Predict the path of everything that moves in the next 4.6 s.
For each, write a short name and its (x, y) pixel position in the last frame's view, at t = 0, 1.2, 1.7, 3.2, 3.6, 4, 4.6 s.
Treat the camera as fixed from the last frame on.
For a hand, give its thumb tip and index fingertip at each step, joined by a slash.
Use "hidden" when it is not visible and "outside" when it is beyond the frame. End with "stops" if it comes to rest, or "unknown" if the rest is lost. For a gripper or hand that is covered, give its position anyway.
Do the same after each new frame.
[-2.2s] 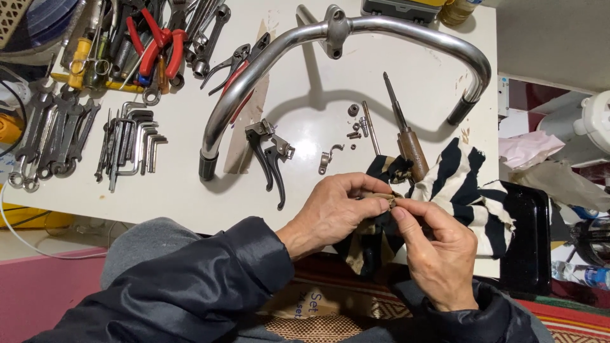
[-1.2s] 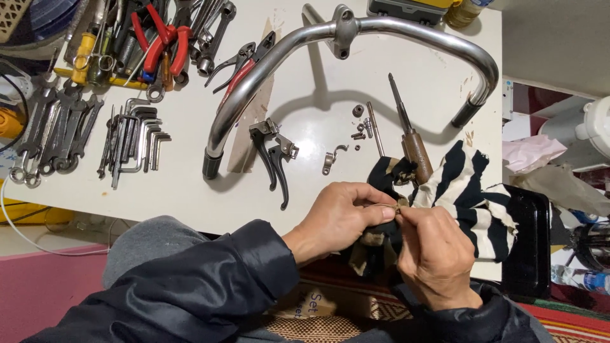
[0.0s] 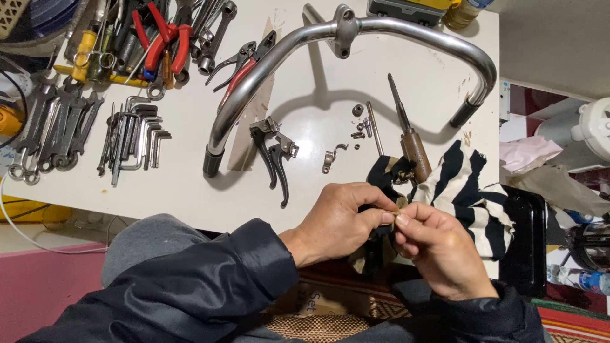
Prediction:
black and tan striped rag: (377, 236) (377, 231) (376, 233) (375, 232) (378, 234) (388, 224) (381, 230)
left hand: (392, 215)/(396, 213) (395, 199)/(398, 198) (392, 205)/(394, 207) (391, 209)/(392, 207) (390, 205)/(392, 207) (386, 229)/(385, 229) (376, 229)/(373, 236)
right hand: (398, 220)/(399, 226) (408, 207)/(406, 205) (398, 211)/(395, 210) (399, 216)/(398, 214) (402, 205)/(399, 212) (392, 171)/(397, 167) (369, 152)/(370, 146)

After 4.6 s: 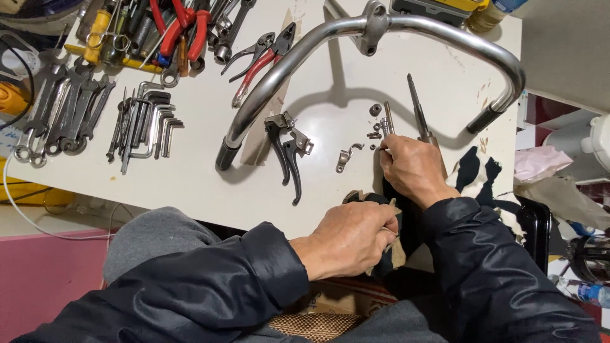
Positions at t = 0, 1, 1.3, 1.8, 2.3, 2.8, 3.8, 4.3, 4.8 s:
black and tan striped rag: (397, 233) (390, 221) (398, 223) (412, 226) (392, 217) (397, 219) (407, 234) (402, 237) (399, 231)
left hand: (391, 233)/(388, 240) (392, 182)/(390, 178) (383, 180)/(381, 183) (340, 169)/(325, 173) (338, 163)/(325, 161) (343, 160)/(337, 162) (412, 202)/(407, 182) (402, 201)/(397, 188) (395, 193)/(399, 179)
right hand: (383, 153)/(384, 147) (415, 227)/(412, 226) (436, 221)/(427, 223) (456, 200)/(457, 206) (395, 219)/(401, 202) (412, 210)/(414, 197) (416, 203)/(418, 194) (407, 201)/(408, 193) (425, 191)/(430, 181)

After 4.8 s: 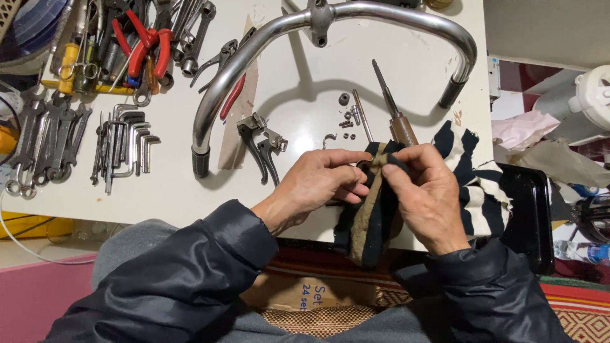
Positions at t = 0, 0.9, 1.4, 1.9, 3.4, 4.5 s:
curved metal clamp bracket: hidden (363, 185) (363, 184) (366, 170) (364, 158) hidden
left hand: (358, 171)/(365, 158) (361, 175)/(371, 175) (359, 175)/(373, 171) (362, 170)/(371, 163) (364, 165)/(366, 147) (370, 164)/(367, 161)
right hand: (388, 166)/(392, 155) (371, 175)/(377, 166) (377, 176)/(386, 163) (377, 169)/(386, 156) (392, 171)/(389, 155) (380, 184)/(376, 177)

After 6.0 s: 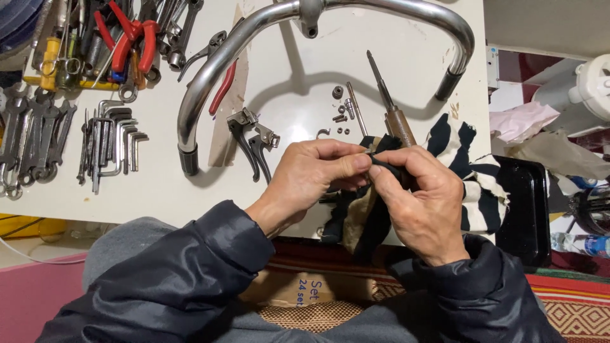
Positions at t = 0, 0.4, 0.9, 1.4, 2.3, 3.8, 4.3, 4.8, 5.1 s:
black and tan striped rag: (365, 208) (362, 207) (360, 208) (363, 211) (360, 209) (379, 197) (364, 210) (358, 209) (368, 199)
left hand: (369, 159)/(365, 153) (367, 157)/(364, 150) (362, 154)/(357, 148) (358, 155)/(357, 152) (370, 175)/(364, 151) (364, 176)/(373, 171) (350, 190)/(361, 194) (359, 179)/(356, 189) (355, 184)/(354, 193)
right hand: (376, 162)/(374, 158) (374, 163)/(372, 159) (368, 172)/(366, 167) (371, 180)/(369, 174) (374, 163)/(369, 149) (413, 176)/(409, 152) (370, 187)/(366, 173) (367, 185)/(364, 173) (376, 175)/(386, 159)

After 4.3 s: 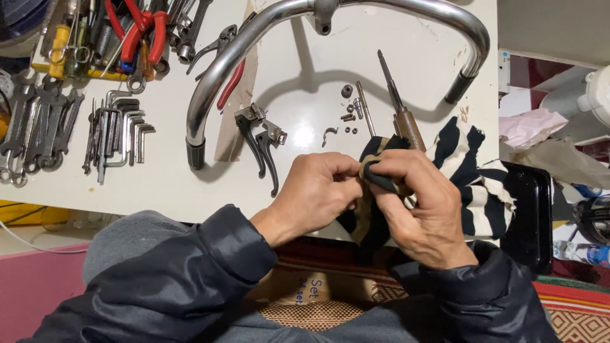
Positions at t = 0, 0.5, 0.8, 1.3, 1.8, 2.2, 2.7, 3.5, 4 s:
left hand: (356, 187)/(367, 192) (365, 176)/(361, 187) (361, 181)/(360, 191) (370, 177)/(374, 177) (369, 177)/(376, 173) (368, 179)/(385, 159) (368, 182)/(381, 154) (358, 185)/(383, 153) (360, 179)/(378, 158)
right hand: (377, 185)/(373, 171) (373, 182)/(371, 170) (382, 174)/(393, 158) (391, 177)/(396, 151) (397, 171)/(400, 151) (392, 175)/(381, 160) (386, 179)/(382, 166) (382, 181)/(382, 176) (392, 175)/(390, 164)

